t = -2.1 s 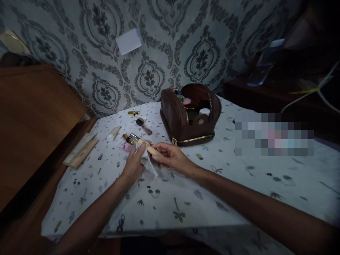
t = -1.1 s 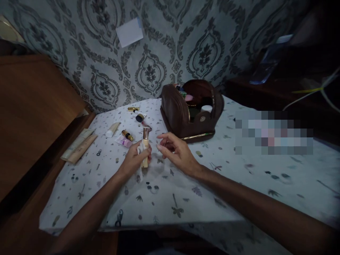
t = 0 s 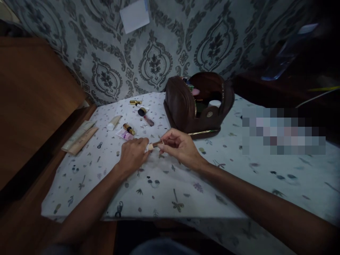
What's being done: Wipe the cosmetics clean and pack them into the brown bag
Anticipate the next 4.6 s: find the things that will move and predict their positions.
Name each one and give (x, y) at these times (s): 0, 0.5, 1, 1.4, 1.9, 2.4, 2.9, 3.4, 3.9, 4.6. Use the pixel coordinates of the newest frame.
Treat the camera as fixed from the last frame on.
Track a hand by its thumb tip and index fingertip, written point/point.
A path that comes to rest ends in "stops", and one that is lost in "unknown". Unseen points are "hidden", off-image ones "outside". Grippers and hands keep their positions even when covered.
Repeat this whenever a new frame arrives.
beige concealer tube with silver cap: (151, 146) (152, 145) (152, 143) (156, 153) (157, 143) (160, 140) (161, 148) (152, 139) (168, 129) (210, 43)
white wet wipe: (147, 149) (143, 148) (142, 146) (153, 153) (147, 149) (151, 151) (146, 147) (136, 149) (144, 147) (189, 112)
left hand: (148, 148)/(146, 147) (144, 147)/(145, 147) (143, 146)/(143, 148) (152, 153)/(151, 154) (157, 150)/(148, 151) (163, 153)/(159, 147) (149, 137)/(150, 129) (138, 127)/(140, 135) (146, 131)/(148, 134) (191, 110)/(198, 98)
right hand: (156, 146)/(162, 142) (160, 137)/(170, 141) (159, 140)/(160, 139) (149, 156)/(161, 159) (163, 131)/(169, 141) (156, 144)/(155, 144) (156, 143)/(158, 153) (160, 136)/(153, 137) (182, 121)/(172, 128) (226, 22)/(218, 42)

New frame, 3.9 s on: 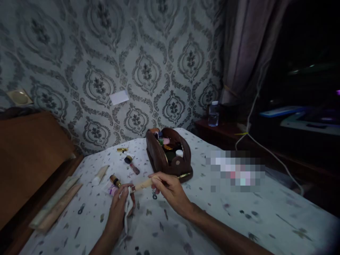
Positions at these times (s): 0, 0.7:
beige concealer tube with silver cap: (144, 185) (163, 121)
white wet wipe: (128, 205) (160, 164)
left hand: (128, 186)/(132, 187) (161, 163)/(165, 153)
right hand: (153, 178)/(149, 182) (168, 112)/(167, 120)

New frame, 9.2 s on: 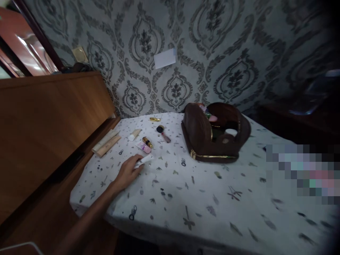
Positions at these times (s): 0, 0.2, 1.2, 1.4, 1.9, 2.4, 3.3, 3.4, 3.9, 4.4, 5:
white wet wipe: (138, 165) (150, 169) (158, 166) (157, 166) (164, 161) (169, 166) (178, 162) (177, 163) (159, 149) (164, 156) (158, 158)
white cosmetic tube: (146, 159) (159, 165) (168, 163) (169, 162) (168, 154) (166, 153) (180, 149) (177, 150) (169, 161) (172, 165) (166, 158)
left hand: (143, 165)/(145, 161) (155, 169)/(157, 165) (163, 168)/(163, 162) (160, 168)/(158, 164) (173, 159)/(170, 162) (174, 155)/(173, 158) (173, 164)/(179, 159) (173, 165)/(180, 161) (159, 148)/(163, 145) (165, 155)/(166, 156) (159, 146)/(158, 150)

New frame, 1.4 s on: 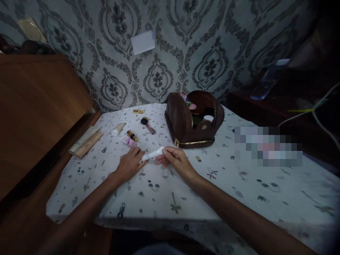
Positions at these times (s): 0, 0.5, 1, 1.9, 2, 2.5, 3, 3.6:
white wet wipe: (143, 159) (150, 153) (154, 157) (163, 153) (162, 154) (143, 142) (149, 148) (143, 151)
white cosmetic tube: (154, 154) (152, 146) (151, 145) (164, 139) (161, 140) (155, 153) (157, 156) (151, 150)
left hand: (146, 160)/(144, 156) (158, 150)/(156, 153) (159, 146)/(158, 149) (158, 155)/(163, 150) (158, 157)/(165, 151) (144, 141)/(147, 137) (150, 147)/(151, 148) (143, 138)/(143, 143)
right hand: (161, 149)/(160, 158) (162, 148)/(158, 149) (154, 159)/(155, 152) (162, 154)/(164, 155) (162, 157)/(164, 157) (159, 162)/(160, 162) (160, 161)/(160, 161) (154, 159)/(157, 165)

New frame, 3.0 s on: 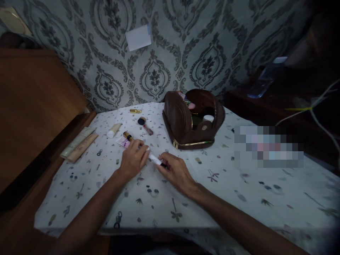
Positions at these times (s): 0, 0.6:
white wet wipe: (147, 151) (140, 154)
white cosmetic tube: (155, 159) (149, 153)
left hand: (148, 150)/(149, 150) (140, 140)/(140, 146)

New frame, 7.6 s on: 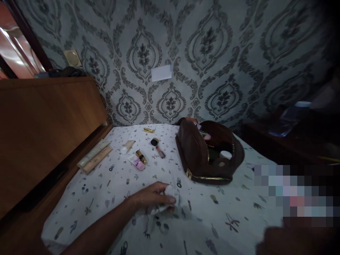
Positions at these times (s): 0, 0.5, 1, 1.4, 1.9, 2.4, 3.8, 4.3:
white wet wipe: (169, 197) (152, 174) (155, 135) (160, 141) (171, 166) hidden (153, 167) (146, 161)
small round black jar: (155, 142) (155, 142) (155, 142) (158, 153) (164, 168) (163, 169) stops
left hand: (176, 202)/(175, 204) (161, 163)/(156, 171) (157, 137)/(157, 137) (162, 141)/(160, 142) (180, 165)/(173, 162) unknown

